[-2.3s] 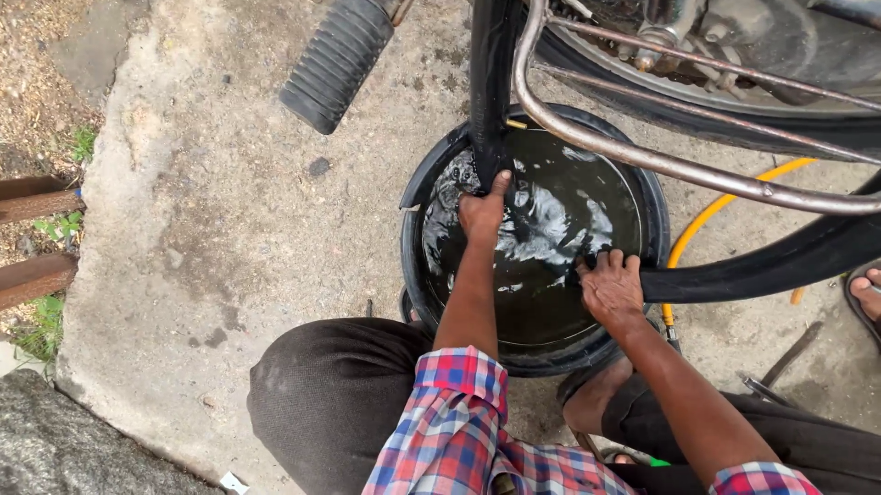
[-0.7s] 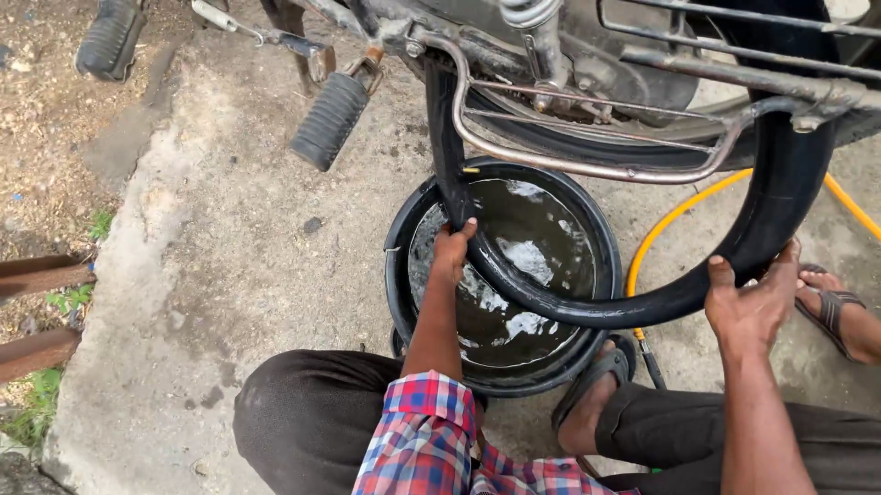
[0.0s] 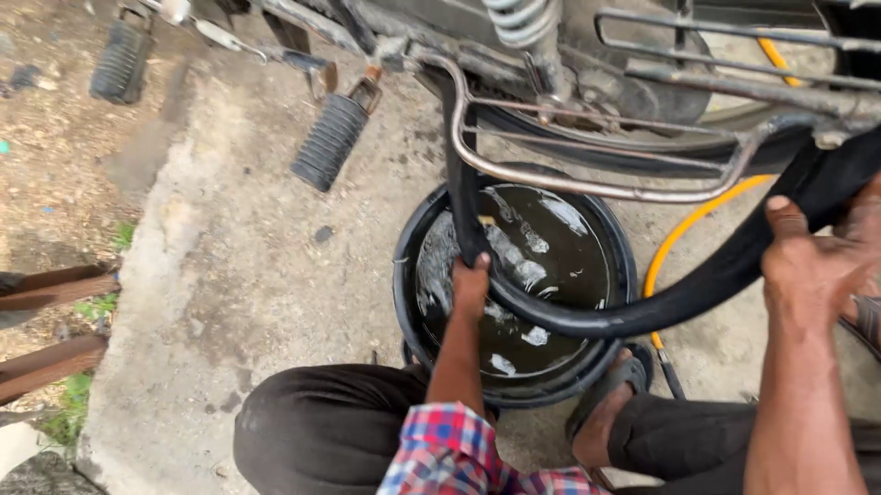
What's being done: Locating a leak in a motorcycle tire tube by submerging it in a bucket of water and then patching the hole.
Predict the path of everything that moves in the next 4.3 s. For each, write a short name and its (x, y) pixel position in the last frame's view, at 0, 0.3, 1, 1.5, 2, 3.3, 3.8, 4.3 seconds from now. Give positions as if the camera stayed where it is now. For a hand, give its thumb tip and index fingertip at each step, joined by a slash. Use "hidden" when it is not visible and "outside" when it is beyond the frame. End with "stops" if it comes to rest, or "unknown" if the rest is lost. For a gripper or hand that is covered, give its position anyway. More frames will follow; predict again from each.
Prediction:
black rubber inner tube: (585, 322) (586, 328) (538, 289) (520, 280) (519, 281) (496, 267) (531, 238) (515, 224)
left hand: (485, 252)/(461, 252) (504, 275)/(495, 277) (476, 236)/(449, 224) (479, 228)/(448, 224) (481, 227)/(451, 229) (455, 218)/(430, 213) (498, 210)/(497, 199) (461, 221)/(466, 192)

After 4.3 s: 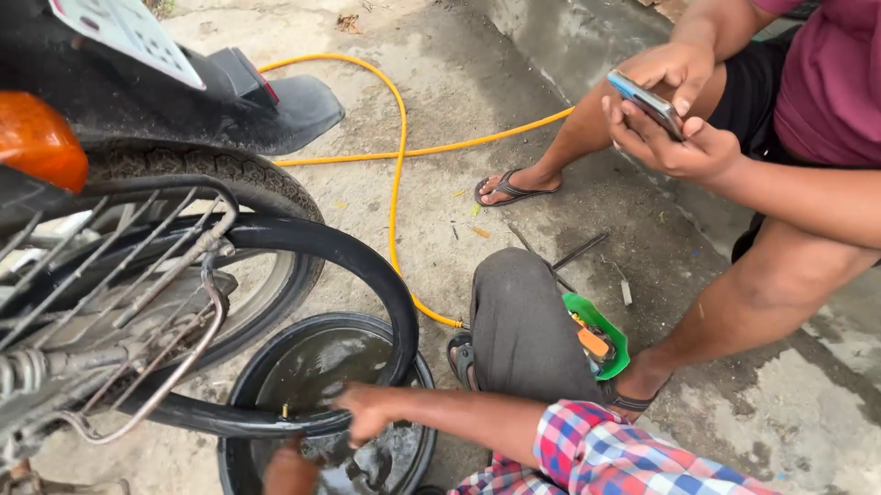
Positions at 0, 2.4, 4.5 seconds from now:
left hand: (316, 448)/(301, 428) outside/(261, 488) unknown
right hand: (334, 441)/(326, 411) (304, 493)/(293, 473) (586, 359)/(591, 334)

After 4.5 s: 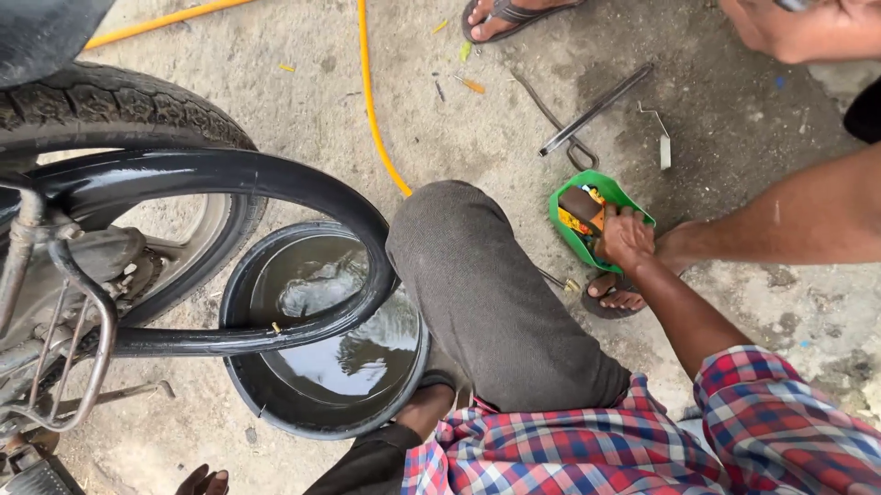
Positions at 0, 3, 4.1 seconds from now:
right hand: (603, 236)/(614, 205) (590, 223)/(591, 228) (584, 235)/(588, 240)

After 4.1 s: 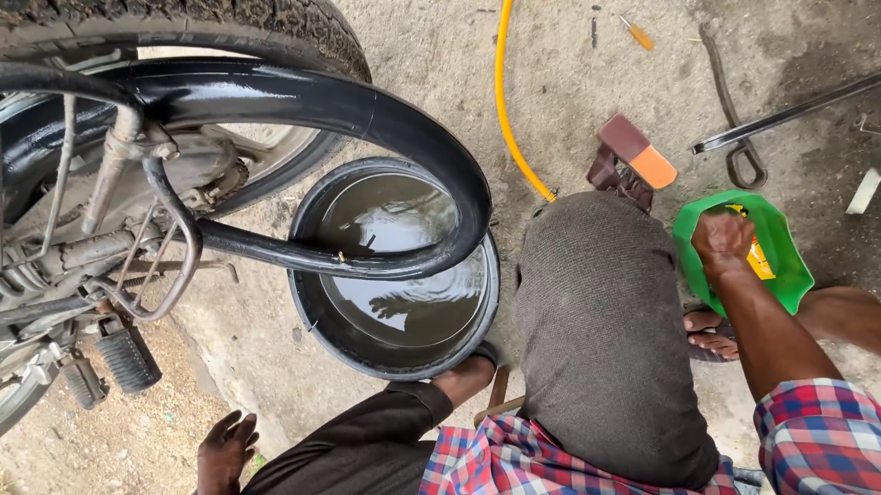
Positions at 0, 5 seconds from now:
left hand: (251, 418)/(239, 416) (288, 394)/(273, 383)

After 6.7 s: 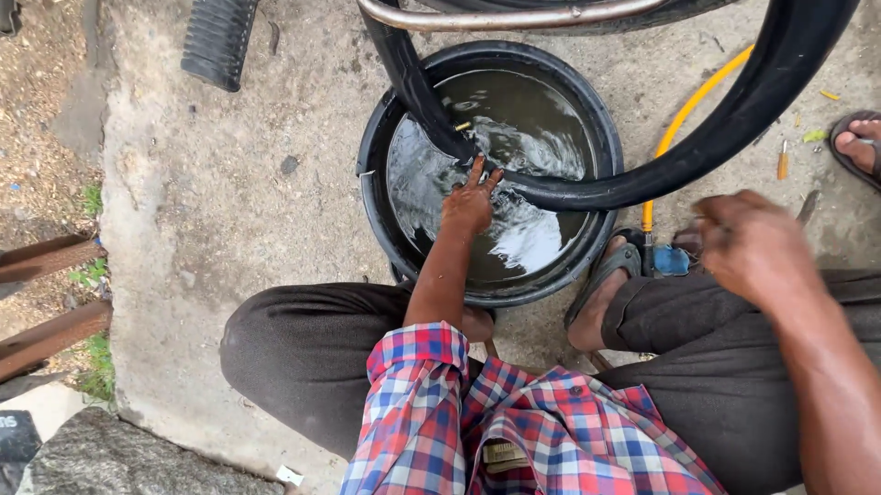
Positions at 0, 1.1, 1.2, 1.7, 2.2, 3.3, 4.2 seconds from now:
black rubber inner tube: (551, 193) (523, 210) (514, 215) (469, 225) (526, 166) (564, 138) (554, 128)
left hand: (473, 212)/(500, 170) (480, 174)/(479, 174) (470, 173)/(472, 176) (378, 236)/(367, 186) (434, 97)/(444, 73) (534, 56)/(486, 29) (522, 51)/(488, 32)
right hand: (707, 221)/(701, 210) (553, 237)/(549, 231) (559, 238)/(553, 233) (640, 222)/(622, 221) (693, 178)/(680, 163) (656, 229)/(659, 219) (592, 152)/(609, 149)

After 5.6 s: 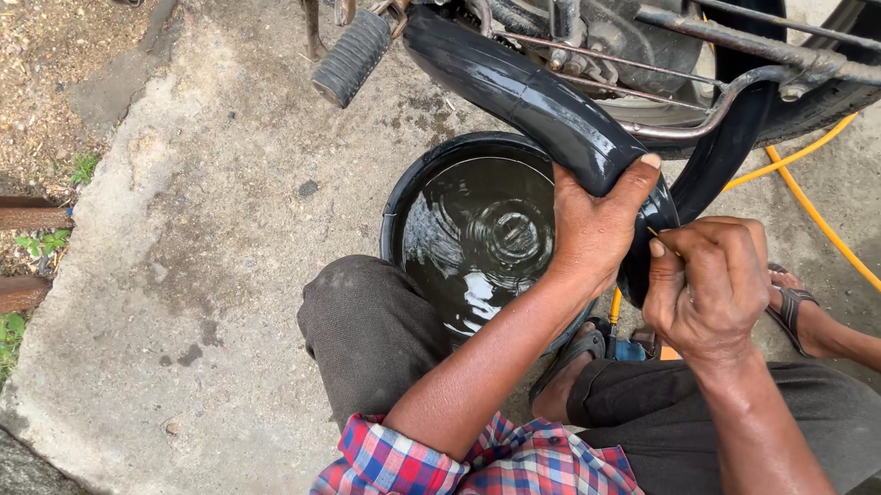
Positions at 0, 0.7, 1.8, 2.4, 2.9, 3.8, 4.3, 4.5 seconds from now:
black rubber inner tube: (644, 209) (646, 198) (517, 299) (470, 294) (468, 309) (503, 344) (528, 341) (533, 342)
orange-handled valve tool: (710, 299) (710, 299) (710, 299) (710, 299) (710, 299) (635, 265) (559, 231) (497, 223)
left hand: (651, 163)/(610, 142) (649, 160)/(607, 140) (446, 235)/(413, 229) (450, 245)/(405, 227) (453, 264)/(415, 222) (462, 257)/(457, 248) (454, 236)/(452, 226) (455, 235)/(453, 224)
right hand: (661, 233)/(671, 234) (650, 233)/(656, 230) (626, 270)/(629, 260) (753, 375)/(751, 367) (713, 349)/(714, 335) (772, 393)/(759, 383) (566, 231)/(556, 222) (507, 222)/(499, 217)

